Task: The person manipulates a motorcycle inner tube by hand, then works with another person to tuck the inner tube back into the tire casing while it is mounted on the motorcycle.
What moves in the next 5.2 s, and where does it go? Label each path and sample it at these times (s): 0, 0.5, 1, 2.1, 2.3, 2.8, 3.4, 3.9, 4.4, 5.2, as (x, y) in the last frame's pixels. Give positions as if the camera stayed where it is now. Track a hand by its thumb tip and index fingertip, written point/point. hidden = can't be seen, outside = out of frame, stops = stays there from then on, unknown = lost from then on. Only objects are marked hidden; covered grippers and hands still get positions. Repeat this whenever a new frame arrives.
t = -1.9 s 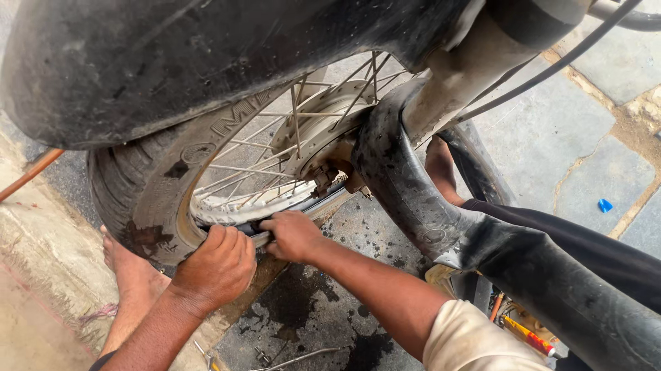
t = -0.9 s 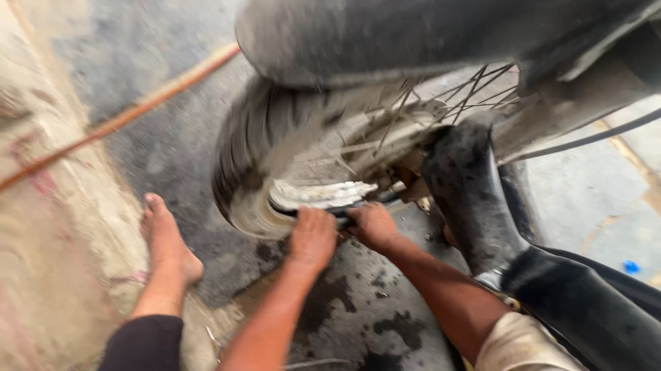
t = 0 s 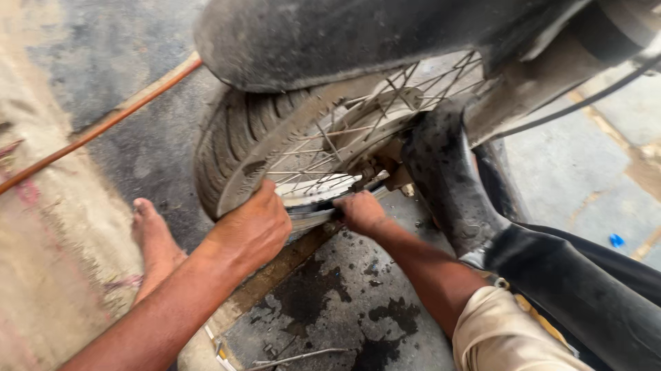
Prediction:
spoked motorcycle wheel with tire: (341, 139) (349, 142) (349, 146) (353, 154) (348, 157) (345, 158) (340, 159) (338, 157) (344, 154) (342, 141)
left hand: (275, 215)/(251, 219) (290, 240)/(283, 217) (294, 225)/(279, 225) (285, 243)/(278, 219) (284, 244)/(278, 217) (277, 236)/(264, 219) (292, 234)/(262, 228) (293, 231)/(261, 229) (293, 228)/(260, 232) (296, 231)/(284, 219)
right hand: (338, 220)/(338, 212) (276, 240)/(279, 232) (321, 235)/(318, 225) (298, 243)/(302, 235) (288, 248)/(291, 225) (265, 253)/(269, 243) (286, 250)/(287, 237) (274, 248)/(274, 236) (277, 243)/(275, 235) (262, 242)/(266, 232)

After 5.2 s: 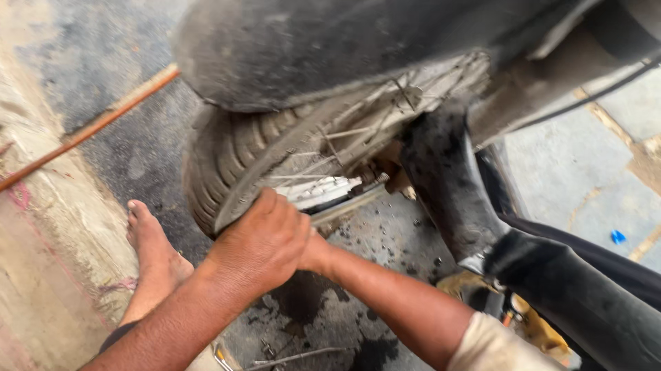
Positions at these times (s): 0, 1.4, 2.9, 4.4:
spoked motorcycle wheel with tire: (341, 144) (353, 163) (366, 186) (318, 154)
left hand: (295, 242)/(282, 230) (318, 235)/(305, 226) (291, 225)/(289, 226) (256, 202)/(273, 190)
right hand: (261, 250)/(265, 239) (384, 206)/(379, 205) (342, 228)/(345, 219) (333, 248)/(321, 221)

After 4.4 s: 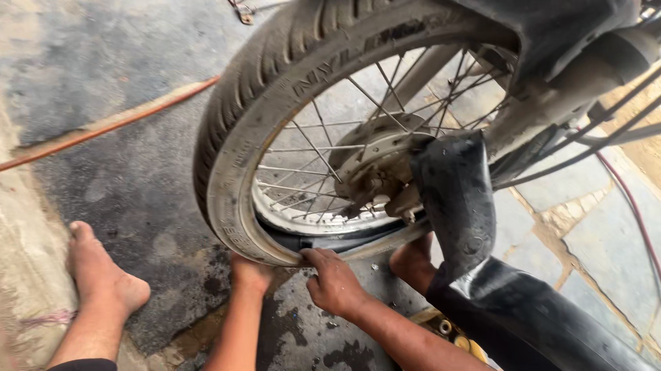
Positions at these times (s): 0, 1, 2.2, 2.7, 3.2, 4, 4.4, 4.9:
black rubber inner tube: (475, 270) (475, 270) (475, 270) outside (388, 212) (358, 150) (357, 151) (361, 158)
spoked motorcycle wheel with tire: (362, 155) (387, 164) (375, 187) (372, 205) stops
left hand: (235, 230)/(251, 221) (218, 247)/(225, 227) (275, 242)/(251, 265) outside outside/(183, 343) (100, 185)/(132, 188) (177, 203)/(160, 205) (131, 213)/(131, 201)
right hand: (315, 277)/(305, 250) (314, 281)/(307, 251) (337, 290)/(324, 259) outside/(344, 360) outside (509, 191)/(516, 186) (516, 182)/(539, 165) (541, 192)/(543, 184)

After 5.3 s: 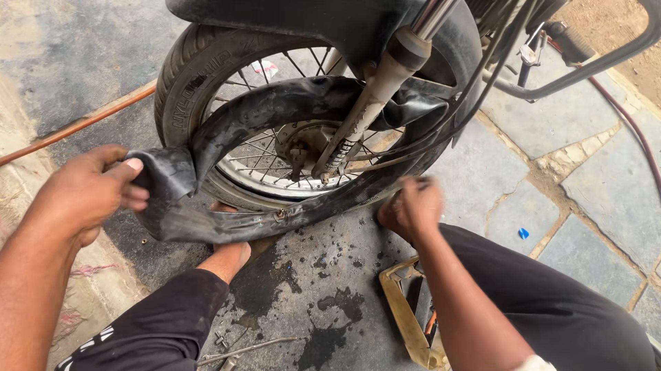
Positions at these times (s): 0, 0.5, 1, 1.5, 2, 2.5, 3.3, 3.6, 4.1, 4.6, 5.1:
black rubber inner tube: (299, 98) (300, 106) (300, 114) (302, 110) (304, 116) (307, 127) (310, 135) (312, 137) (313, 129) (316, 139) (322, 144)
left hand: (142, 164)/(133, 158) (215, 194)/(172, 151) (229, 215)/(165, 198) (239, 198)/(223, 197) (290, 211)/(292, 187) (289, 207)/(298, 193) (301, 209)/(302, 211) (309, 216)/(306, 206) (309, 213)/(301, 202) (310, 213)/(305, 206) (308, 212)/(308, 212)
right hand: (401, 176)/(410, 180) (403, 181)/(413, 174) (368, 193)/(370, 205) (340, 216)/(339, 195) (337, 216)/(333, 194) (337, 235)/(324, 202) (329, 209)/(337, 209) (337, 215)/(341, 205) (350, 203)/(348, 194) (356, 210)/(351, 200) (354, 210)/(355, 202)

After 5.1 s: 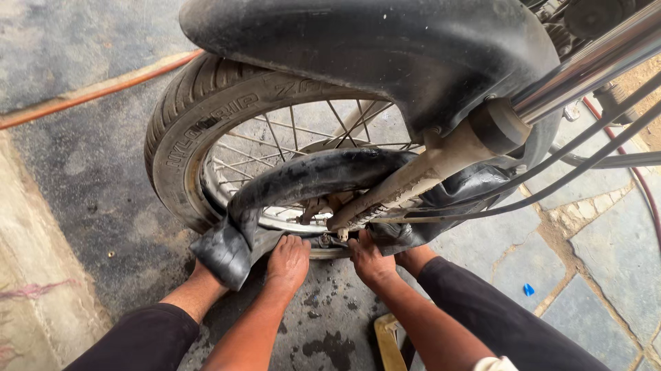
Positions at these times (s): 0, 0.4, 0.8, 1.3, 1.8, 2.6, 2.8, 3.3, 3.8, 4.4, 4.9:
black rubber inner tube: (325, 171) (326, 155) (329, 127) (336, 139) (332, 137) (322, 142) (320, 134) (324, 142) (322, 135) (321, 138) (320, 132)
spoked motorcycle wheel with tire: (325, 202) (328, 192) (327, 183) (336, 191) (333, 192) (331, 197) (330, 190) (332, 198) (327, 195) (331, 194) (323, 188)
left hand: (302, 251)/(301, 250) (304, 251)/(303, 253) (301, 248)/(299, 248) (316, 248)/(306, 248) (328, 243)/(320, 243) (326, 238)/(317, 246) (328, 254)/(318, 244) (318, 246)/(319, 244) (319, 253)/(320, 249) (321, 260)/(323, 247) (318, 253)/(318, 237)
right hand: (352, 255)/(354, 246) (357, 261)/(358, 249) (354, 264)/(357, 246) (349, 255)/(347, 247) (341, 262)/(341, 252) (342, 259)/(343, 247) (344, 258)/(345, 248) (347, 240)/(346, 229) (343, 247)/(339, 237) (343, 229)/(334, 220) (341, 219)/(329, 217)

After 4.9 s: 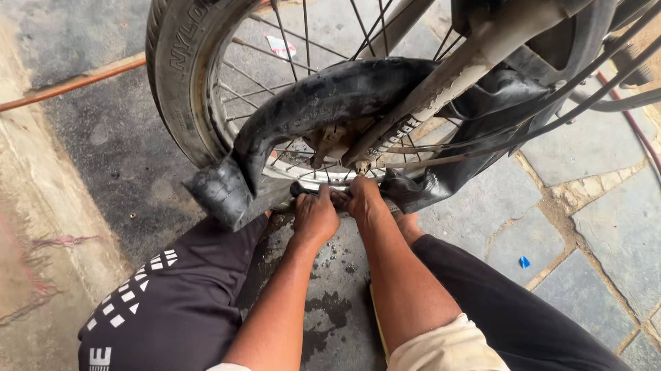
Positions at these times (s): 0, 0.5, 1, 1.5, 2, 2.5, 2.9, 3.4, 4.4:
black rubber inner tube: (330, 95) (322, 98) (327, 102) (335, 104) (329, 107) (336, 107) (332, 97) (327, 95) (328, 107)
left hand: (328, 211)/(328, 197) (328, 173)/(330, 175) (330, 174)/(333, 185) (329, 175)/(334, 185) (322, 171)/(326, 181) (331, 185)/(334, 180) (327, 208)/(327, 205) (328, 207)/(330, 210) (325, 176)/(325, 177)
right hand: (351, 186)/(340, 184) (349, 188)/(342, 183) (356, 184)/(348, 183) (358, 179)/(348, 182) (360, 175)/(347, 173) (349, 177)/(344, 184) (346, 169)/(340, 175) (344, 162)/(339, 170) (354, 173)/(347, 171)

